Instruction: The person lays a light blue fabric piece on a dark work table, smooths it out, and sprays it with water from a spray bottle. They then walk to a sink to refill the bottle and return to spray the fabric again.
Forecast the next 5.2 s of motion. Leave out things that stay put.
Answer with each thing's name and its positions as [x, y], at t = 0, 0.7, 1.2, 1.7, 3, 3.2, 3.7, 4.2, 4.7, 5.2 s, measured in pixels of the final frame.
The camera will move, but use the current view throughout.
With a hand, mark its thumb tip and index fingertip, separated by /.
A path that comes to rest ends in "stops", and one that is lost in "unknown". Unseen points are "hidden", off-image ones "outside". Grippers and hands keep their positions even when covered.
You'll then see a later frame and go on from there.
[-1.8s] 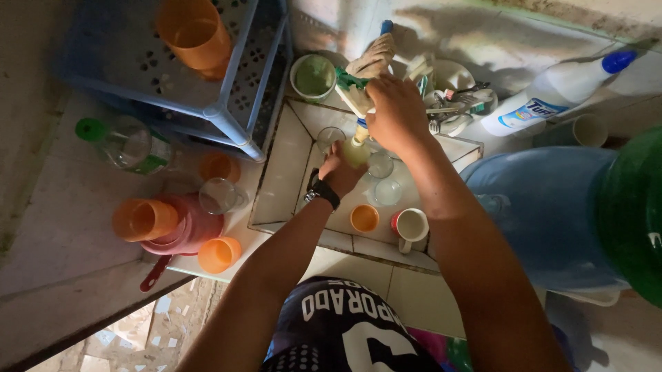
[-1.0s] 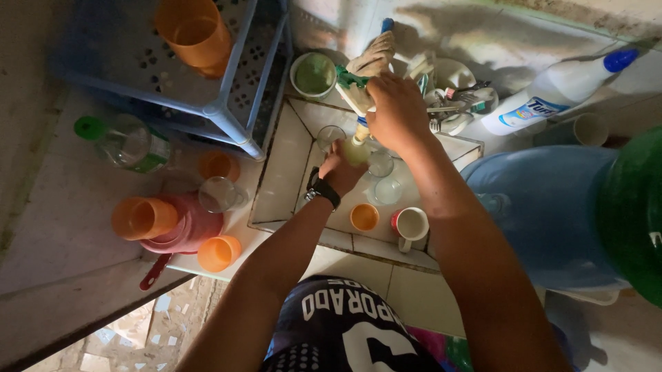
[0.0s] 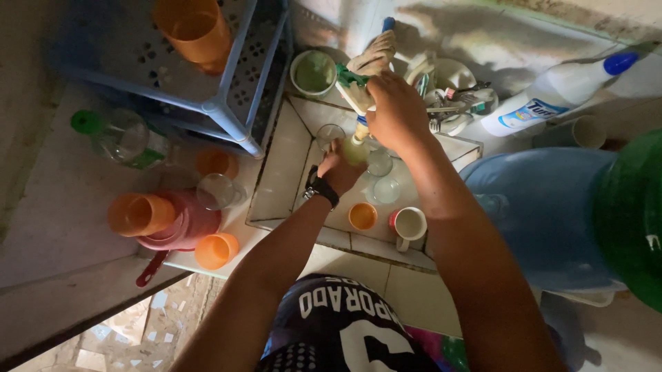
pale yellow spray bottle: [354, 152] [356, 151] [356, 151] [355, 152] [356, 152] [356, 151] [356, 154] [355, 169] [290, 261] outside
green and white trigger spray head: [353, 89] [354, 88] [354, 88] [354, 88] [354, 87] [355, 86] [364, 67] [354, 90] [253, 175] [101, 302]
left hand: [365, 164]/[344, 146] [366, 165]/[345, 145] [367, 164]/[344, 146] [366, 164]/[345, 145] [368, 165]/[345, 145] [366, 163]/[345, 145] [365, 164]/[344, 145] [363, 179]/[341, 164] [309, 276]/[275, 241] outside
right hand: [373, 112]/[372, 97] [374, 110]/[374, 99] [375, 111]/[374, 105] [376, 111]/[375, 102] [376, 110]/[376, 100] [378, 109]/[377, 102] [377, 92]/[381, 75] [373, 104]/[378, 88] [390, 68]/[399, 56] unknown

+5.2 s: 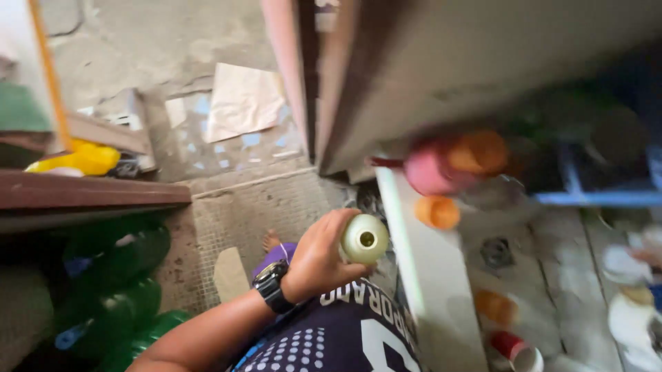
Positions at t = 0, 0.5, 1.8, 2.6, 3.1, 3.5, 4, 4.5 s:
pale yellow spray bottle: [364, 239] [177, 155] outside outside outside outside outside outside
green and white trigger spray head: [526, 217] [377, 158] outside outside outside outside outside outside
left hand: [369, 271]/[360, 215] [197, 174]/[168, 140] outside outside outside outside outside outside

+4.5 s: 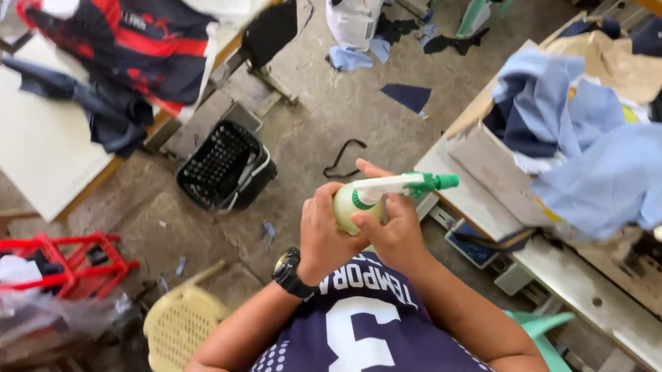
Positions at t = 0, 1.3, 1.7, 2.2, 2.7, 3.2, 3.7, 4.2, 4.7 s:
pale yellow spray bottle: [355, 209] outside outside outside outside outside outside outside outside
green and white trigger spray head: [400, 186] outside outside outside outside outside outside outside outside
left hand: [376, 232]/[344, 191] outside outside outside outside outside outside outside outside
right hand: [356, 214]/[365, 180] outside outside outside outside outside outside outside outside

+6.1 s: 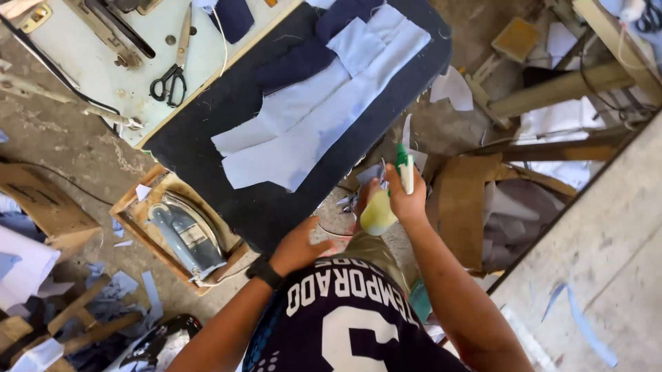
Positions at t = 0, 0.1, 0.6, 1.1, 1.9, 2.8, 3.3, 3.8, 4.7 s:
pale yellow spray bottle: [379, 212] [396, 187] [431, 125] [438, 119] [478, 81] hidden hidden hidden hidden
green and white trigger spray head: [405, 168] [416, 138] [441, 74] [443, 69] [448, 61] [416, 77] [404, 90] [402, 96] [416, 76]
left hand: [338, 237]/[322, 213] [321, 223]/[305, 209] [327, 208]/[314, 215] [316, 228]/[309, 238] [367, 200]/[364, 215] [395, 209]/[395, 221] [403, 218]/[405, 229] [403, 216]/[404, 226] [400, 208]/[401, 218]
right hand: [390, 164]/[391, 172] [398, 140]/[401, 145] [425, 77]/[432, 86] [429, 75]/[436, 83] [447, 76]/[447, 68] [422, 85]/[419, 78] [412, 97]/[408, 87] [411, 102]/[406, 92] [421, 85]/[420, 74]

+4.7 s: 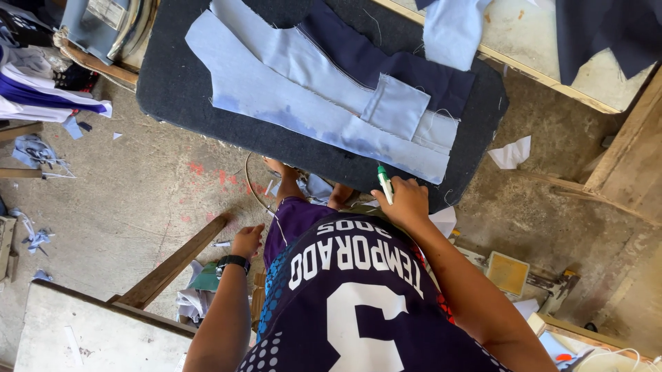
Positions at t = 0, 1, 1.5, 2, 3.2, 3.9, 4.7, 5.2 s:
pale yellow spray bottle: hidden hidden [430, 256] [437, 264] [423, 245] [304, 177] [280, 156] [263, 141]
green and white trigger spray head: [385, 184] [407, 198] [435, 205] [431, 206] [401, 188] [277, 139] [246, 127] [261, 90]
left hand: [265, 224]/[260, 229] [270, 220]/[262, 225] [270, 218]/[262, 223] [271, 216]/[263, 221] [265, 223]/[259, 229] [213, 205]/[213, 213] [93, 113]/[76, 111] [108, 22]/outside
right hand: [375, 193]/[391, 187] [396, 202]/[409, 201] [421, 209]/[433, 212] [420, 210]/[430, 215] [389, 196]/[406, 189] [267, 146]/[288, 139] [232, 134]/[257, 132] [240, 102]/[264, 105]

